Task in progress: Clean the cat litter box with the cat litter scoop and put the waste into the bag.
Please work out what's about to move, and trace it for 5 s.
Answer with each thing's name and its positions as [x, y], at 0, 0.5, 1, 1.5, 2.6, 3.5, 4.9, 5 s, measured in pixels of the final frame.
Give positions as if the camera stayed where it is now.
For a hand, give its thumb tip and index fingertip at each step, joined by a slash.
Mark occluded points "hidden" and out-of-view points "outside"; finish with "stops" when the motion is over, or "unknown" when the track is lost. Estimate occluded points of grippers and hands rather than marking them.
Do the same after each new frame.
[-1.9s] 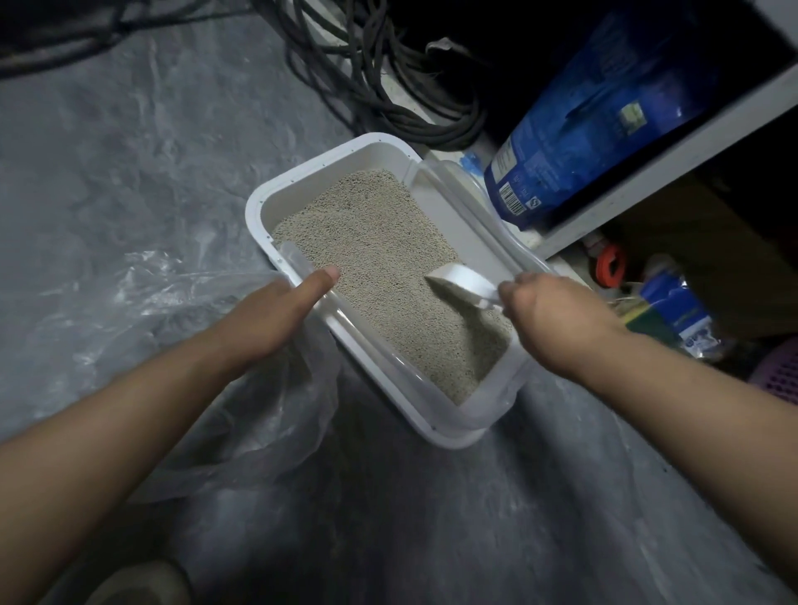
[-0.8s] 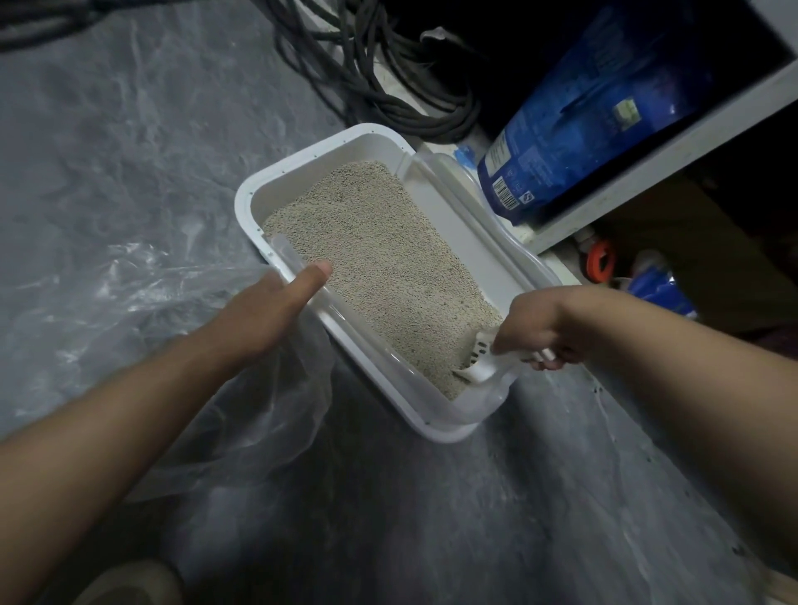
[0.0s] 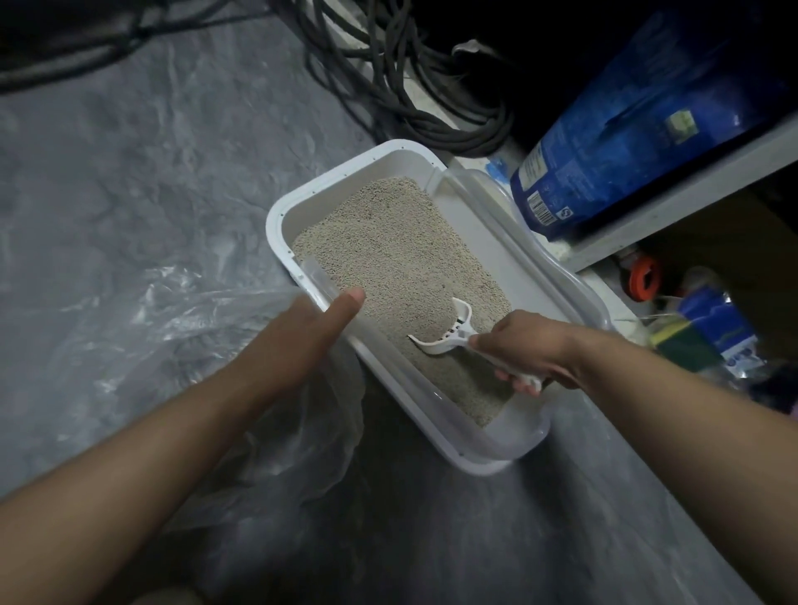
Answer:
white slotted litter scoop: [454, 336] [401, 293] [371, 265] [378, 264] [427, 261] [429, 260] [439, 254] [442, 250]
left hand: [365, 284]/[354, 322] [363, 284]/[341, 334] [359, 292]/[360, 315] [356, 293]/[344, 323] [359, 287]/[349, 320] [357, 283]/[353, 301] [282, 262]/[298, 289] [273, 267]/[290, 275]
right hand: [474, 337]/[498, 375] [406, 298]/[417, 323] [374, 277]/[372, 304] [386, 284]/[387, 310] [435, 299]/[430, 331] [433, 299]/[431, 329] [450, 304]/[451, 334] [452, 301]/[452, 333]

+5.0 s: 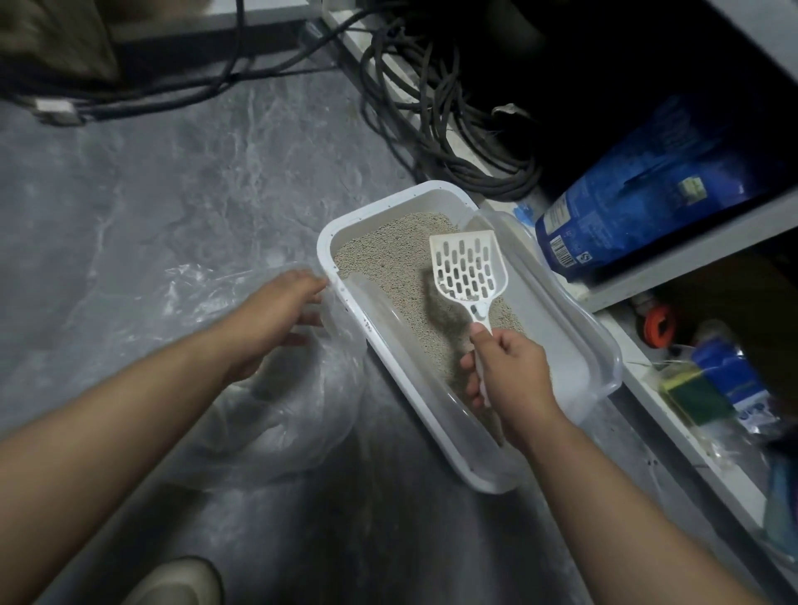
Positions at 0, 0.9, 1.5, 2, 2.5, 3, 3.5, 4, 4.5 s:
white slotted litter scoop: [470, 277] [283, 345] [284, 346] [295, 343] [350, 297] [484, 290] [476, 287] [474, 310] [491, 409]
clear plastic litter box flap: [421, 374] [421, 374] [421, 374] [421, 374] [421, 374] [422, 372] [416, 383] stops
left hand: [323, 277]/[335, 286] [225, 353]/[248, 317] [250, 384]/[235, 317] [255, 375]/[238, 312] [293, 326]/[277, 324] [405, 285]/[377, 315] [368, 307]/[356, 322] [362, 309]/[354, 323] [364, 309]/[361, 321]
right hand: [475, 323]/[472, 351] [310, 406]/[325, 422] [306, 391]/[323, 400] [319, 387]/[332, 395] [389, 355]/[400, 367] [502, 330]/[513, 348] [502, 318]/[510, 340] [507, 330]/[510, 338] [521, 403]/[528, 422]

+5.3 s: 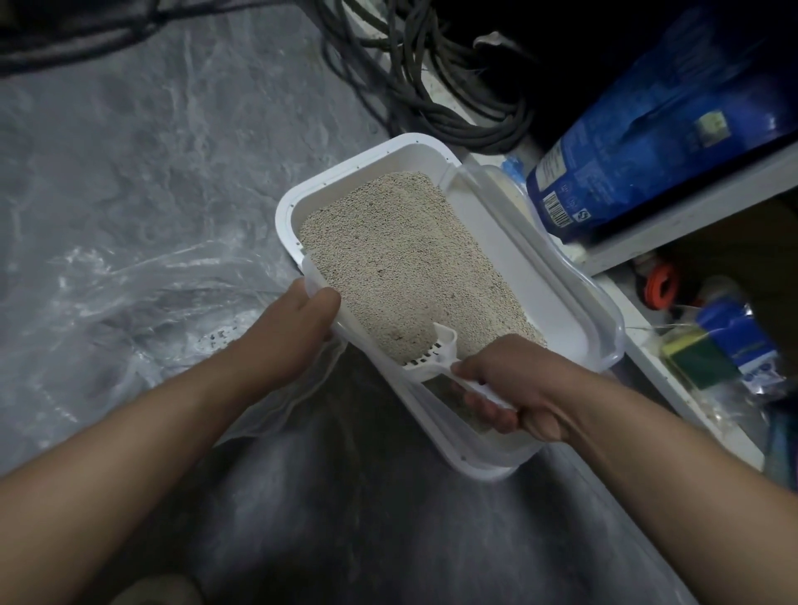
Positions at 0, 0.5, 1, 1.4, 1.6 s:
white slotted litter scoop: [438, 357] [419, 340] [399, 311] [374, 277] [369, 266]
right hand: [455, 374]/[452, 384] [430, 351]/[428, 360] [410, 324]/[400, 331] [378, 288]/[370, 296] [374, 276]/[369, 298]

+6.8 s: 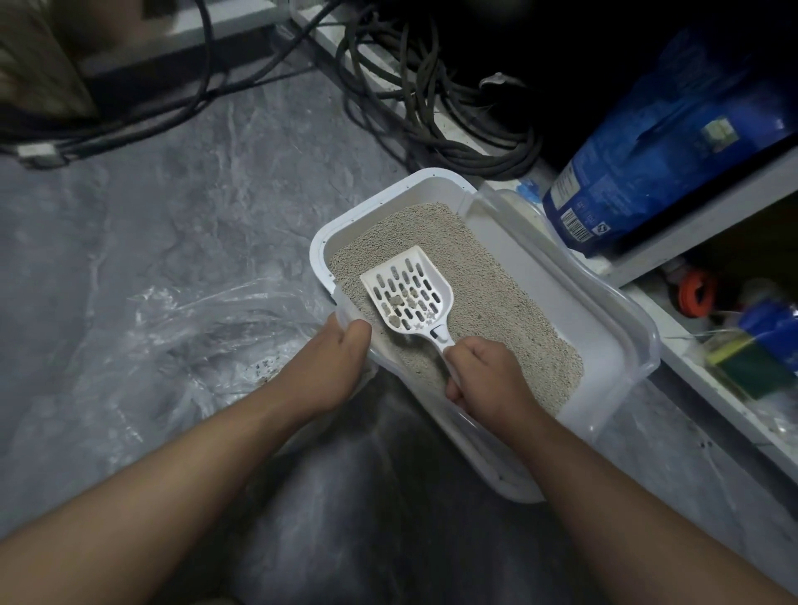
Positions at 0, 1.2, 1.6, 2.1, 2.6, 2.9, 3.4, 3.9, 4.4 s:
white slotted litter scoop: [414, 301] [286, 364] [291, 367] [297, 358] [310, 370] [305, 347] [443, 286] [469, 328] [455, 356]
clear plastic litter box flap: [420, 392] [424, 377] [424, 377] [424, 377] [424, 377] [424, 377] [437, 382] [433, 392] [426, 394]
left hand: [358, 322]/[353, 338] [245, 429]/[229, 389] [300, 445]/[229, 353] [305, 451]/[240, 361] [309, 450]/[248, 363] [303, 419]/[258, 362] [395, 280]/[367, 340] [357, 317]/[357, 341] [353, 341]/[351, 349]
right hand: [451, 353]/[449, 379] [322, 410]/[337, 434] [319, 411]/[334, 419] [332, 407]/[346, 422] [341, 408]/[350, 418] [337, 393]/[360, 417] [475, 327]/[490, 348] [515, 348]/[527, 372] [487, 360]/[487, 380]

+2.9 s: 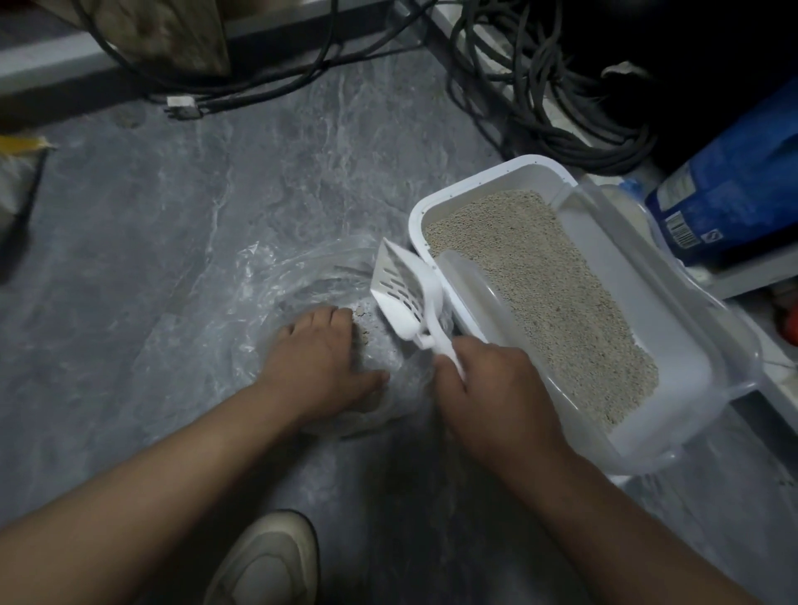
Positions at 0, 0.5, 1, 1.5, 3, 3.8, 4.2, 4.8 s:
white slotted litter scoop: [414, 302] [547, 267] [564, 313] [540, 339] [490, 292] [485, 289] [475, 271] [473, 272]
clear plastic litter box flap: [516, 347] [528, 356] [515, 368] [508, 369] [506, 360] stops
left hand: [389, 371]/[352, 314] [506, 253]/[458, 310] [452, 286]/[445, 310] [443, 309]/[440, 316] [452, 292]/[446, 317] [438, 286]/[437, 304] [446, 306]/[441, 311] [446, 301]/[440, 311]
right hand: [438, 348]/[456, 374] [575, 310]/[586, 334] [611, 338]/[620, 364] [573, 348]/[571, 367] [513, 300]/[498, 324] [504, 298]/[496, 324] [484, 281]/[489, 309] [475, 288]/[485, 322]

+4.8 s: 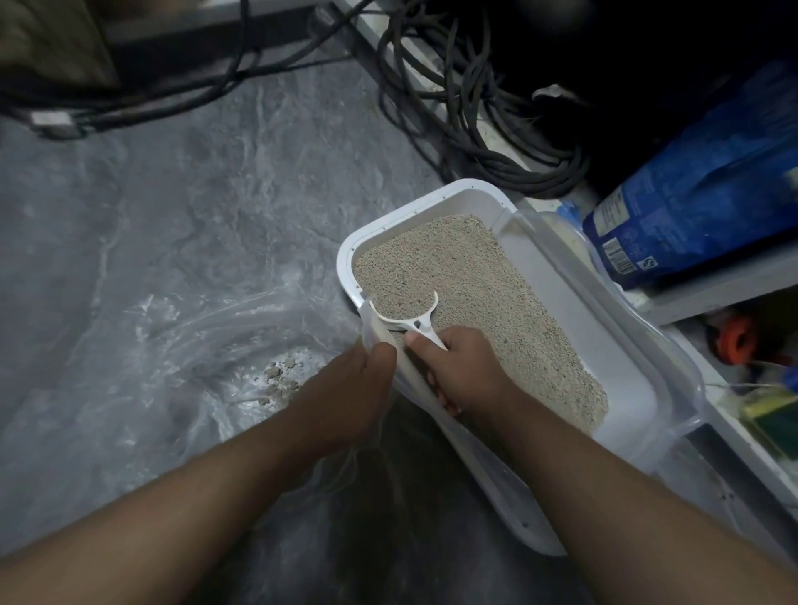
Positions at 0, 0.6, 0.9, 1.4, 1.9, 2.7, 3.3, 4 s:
white slotted litter scoop: [411, 314] [418, 305] [442, 308] [456, 324] [437, 334] [436, 333] [473, 321] [558, 326]
left hand: [380, 359]/[373, 371] [380, 341]/[374, 377] [385, 348]/[380, 378] [382, 352]/[376, 367] [378, 344]/[378, 371] [388, 341]/[388, 377] [382, 352]/[378, 374] [387, 351]/[380, 375]
right hand: [414, 332]/[427, 370] [427, 332]/[439, 366] [453, 349]/[462, 385] [467, 370]/[477, 407] [455, 380]/[468, 412] [456, 381]/[468, 413] [497, 364]/[511, 404] [581, 359]/[590, 365]

